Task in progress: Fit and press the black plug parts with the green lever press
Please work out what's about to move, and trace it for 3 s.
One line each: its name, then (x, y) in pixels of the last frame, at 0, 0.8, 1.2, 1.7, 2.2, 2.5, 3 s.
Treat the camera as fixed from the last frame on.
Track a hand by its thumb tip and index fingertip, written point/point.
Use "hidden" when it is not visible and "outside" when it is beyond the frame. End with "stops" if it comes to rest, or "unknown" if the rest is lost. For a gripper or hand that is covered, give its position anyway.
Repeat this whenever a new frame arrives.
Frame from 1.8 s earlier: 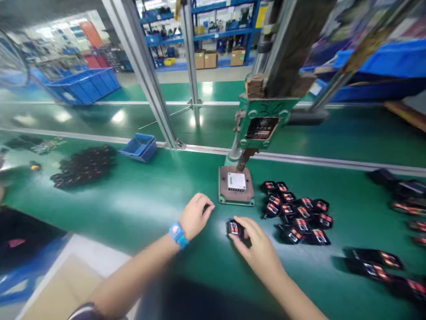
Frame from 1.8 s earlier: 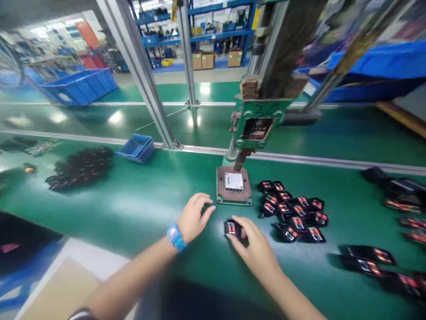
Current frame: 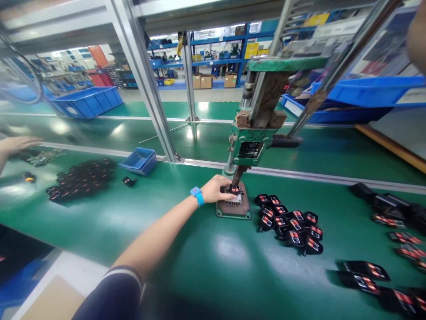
black plug part with copper contacts: (234, 189) (231, 189) (227, 220) (227, 240) (225, 240) (229, 240) (231, 243)
left hand: (237, 199)/(237, 190) (235, 199)/(236, 189) (235, 229)/(234, 210) (230, 248)/(231, 247) (212, 237)/(214, 230) (225, 253)/(235, 237) (232, 257)/(234, 226)

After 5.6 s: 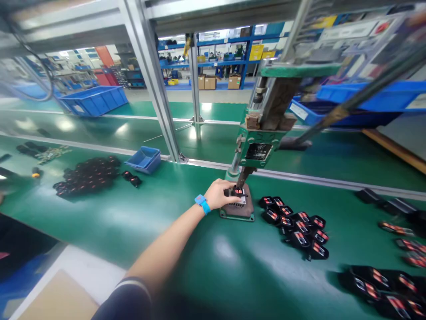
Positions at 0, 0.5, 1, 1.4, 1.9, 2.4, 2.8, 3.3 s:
black plug part with copper contacts: (236, 191) (235, 191) (227, 236) (228, 234) (228, 236) (230, 236) (233, 240) (235, 243)
left hand: (242, 201)/(241, 187) (245, 199)/(242, 189) (236, 255)/(230, 225) (229, 242)/(231, 240) (218, 234)/(218, 236) (227, 245)/(235, 235) (232, 247)/(237, 235) (226, 245)/(230, 244)

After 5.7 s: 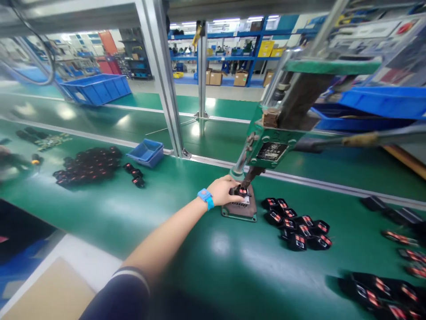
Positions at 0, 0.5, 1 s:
black plug part with copper contacts: (240, 190) (242, 189) (228, 233)
left hand: (245, 202)/(244, 187) (249, 202)/(244, 193) (234, 250)/(229, 223)

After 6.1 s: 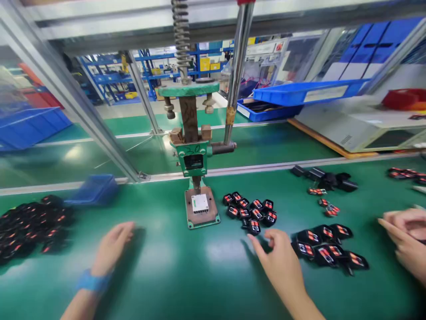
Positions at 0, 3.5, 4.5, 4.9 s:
black plug part with copper contacts: (254, 228) (201, 246) stops
left hand: (132, 225)/(134, 224) (199, 259)/(197, 247) (195, 248)/(198, 251) (185, 244)/(186, 247)
right hand: (253, 239)/(266, 239) (211, 234)/(210, 218) (204, 244)/(201, 248) (202, 247)/(201, 249)

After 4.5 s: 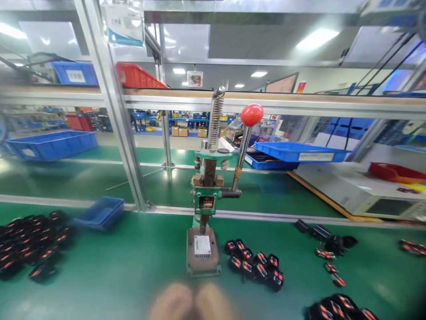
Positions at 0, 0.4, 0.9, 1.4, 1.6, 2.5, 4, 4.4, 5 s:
metal press lever with red knob: (243, 153) (243, 153) (243, 153) (243, 153) (243, 153) (243, 153) hidden hidden (241, 169)
black plug part with copper contacts: (199, 303) (198, 303) (203, 300) (201, 304) (203, 309) (156, 311) (75, 240) stops
black plug part with copper contacts: (247, 268) (247, 268) (247, 268) (247, 268) (247, 268) (247, 268) (200, 240) (199, 241) (191, 304)
left hand: (193, 301)/(194, 308) (182, 293)/(182, 299) (198, 308)/(201, 290) (200, 311)/(202, 290) outside/(198, 283) (164, 307)/(164, 276) (205, 251)/(203, 235) (206, 252)/(203, 237) outside/(191, 286)
right hand: (201, 300)/(198, 305) (201, 300)/(200, 304) (201, 318)/(197, 319) (207, 315)/(207, 291) (200, 312)/(199, 289) (237, 296)/(239, 283) unknown

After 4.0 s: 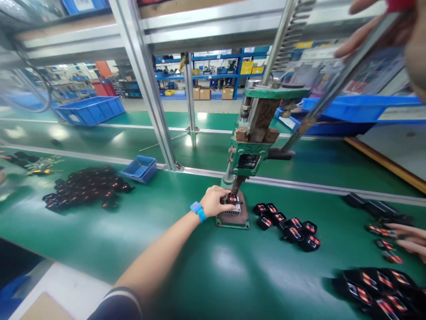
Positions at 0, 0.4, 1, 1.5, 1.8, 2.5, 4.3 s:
black plug part with copper contacts: (230, 199) (230, 200) (224, 246) (223, 243) (222, 244) (227, 246) (125, 194)
black plug part with copper contacts: (264, 222) (264, 222) (264, 222) (264, 222) (264, 222) (264, 222) (231, 199)
left hand: (237, 209)/(234, 195) (238, 210)/(235, 197) (230, 269)/(223, 233) (220, 247)/(222, 249) (219, 260)/(223, 237) (232, 255)/(231, 244) (238, 210)/(234, 196)

